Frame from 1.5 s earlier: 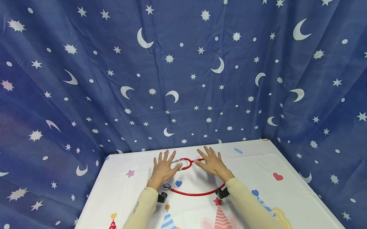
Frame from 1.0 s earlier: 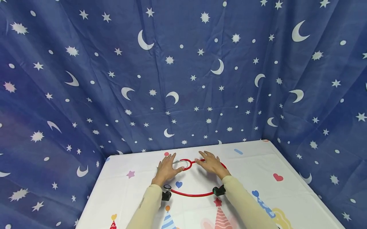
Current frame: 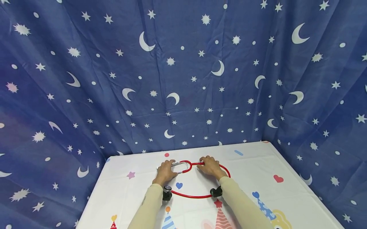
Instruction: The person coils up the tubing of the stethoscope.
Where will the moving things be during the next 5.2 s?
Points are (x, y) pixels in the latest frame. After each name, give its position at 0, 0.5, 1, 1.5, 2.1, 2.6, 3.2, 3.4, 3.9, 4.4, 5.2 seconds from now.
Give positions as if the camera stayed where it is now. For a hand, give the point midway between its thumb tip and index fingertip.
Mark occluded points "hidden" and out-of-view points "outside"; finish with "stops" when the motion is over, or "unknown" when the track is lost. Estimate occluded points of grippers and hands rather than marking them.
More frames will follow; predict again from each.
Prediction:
red stethoscope: (192, 165) (192, 165) (192, 162) (193, 163) (195, 165) (194, 168) (196, 168) (198, 169) (201, 174) (203, 176) (204, 177)
left hand: (176, 168) (176, 169) (175, 168) (176, 169) (178, 175) (178, 178) (178, 177) (179, 178) (182, 180) (186, 183) (188, 183)
right hand: (198, 164) (199, 163) (200, 162) (201, 162) (203, 164) (209, 165) (215, 162) (216, 159) (208, 156) (198, 159) (191, 166)

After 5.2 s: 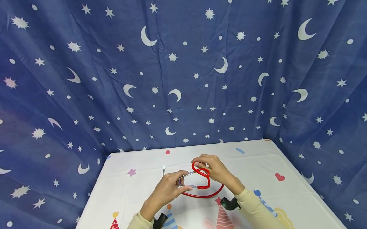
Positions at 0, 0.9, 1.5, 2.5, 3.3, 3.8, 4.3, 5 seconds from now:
red stethoscope: (207, 176) (207, 170) (198, 162) (187, 160) (183, 160) (185, 159) (193, 163) (202, 173)
left hand: (191, 182) (190, 177) (187, 171) (178, 165) (173, 164) (175, 164) (183, 168) (190, 176)
right hand: (193, 165) (194, 169) (194, 175) (197, 181) (198, 183) (202, 175) (201, 169) (202, 166)

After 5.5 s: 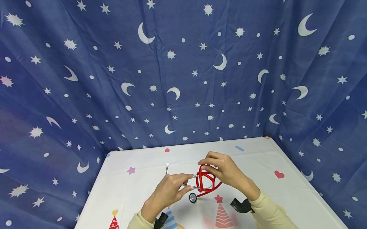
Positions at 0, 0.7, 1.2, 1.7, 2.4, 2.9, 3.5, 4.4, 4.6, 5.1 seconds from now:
red stethoscope: (205, 181) (206, 179) (201, 169) (191, 159) (188, 157) (184, 152) (188, 155) (201, 175) (202, 179) (207, 188)
left hand: (193, 183) (194, 181) (191, 174) (183, 166) (180, 164) (176, 159) (180, 162) (191, 178) (192, 181) (196, 188)
right hand: (201, 166) (203, 165) (205, 169) (199, 171) (196, 178) (198, 177) (201, 171) (203, 171) (202, 173) (205, 179)

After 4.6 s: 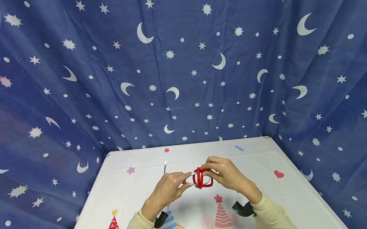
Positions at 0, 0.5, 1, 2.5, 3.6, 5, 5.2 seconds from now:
red stethoscope: (201, 179) (206, 188) (206, 182) (192, 163) (182, 156) (189, 164) (191, 165)
left hand: (192, 180) (195, 188) (195, 185) (184, 170) (175, 163) (180, 169) (183, 170)
right hand: (202, 173) (204, 179) (202, 169) (198, 169) (195, 178) stops

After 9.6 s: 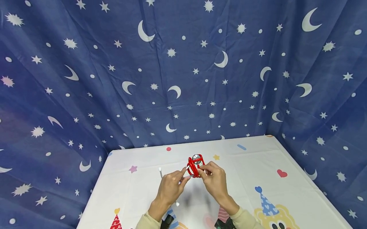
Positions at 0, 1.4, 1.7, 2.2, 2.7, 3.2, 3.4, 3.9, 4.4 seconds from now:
right hand: (198, 170) (201, 164) (200, 162) (201, 161) (201, 161) (201, 162) (202, 163) (202, 165) (205, 165)

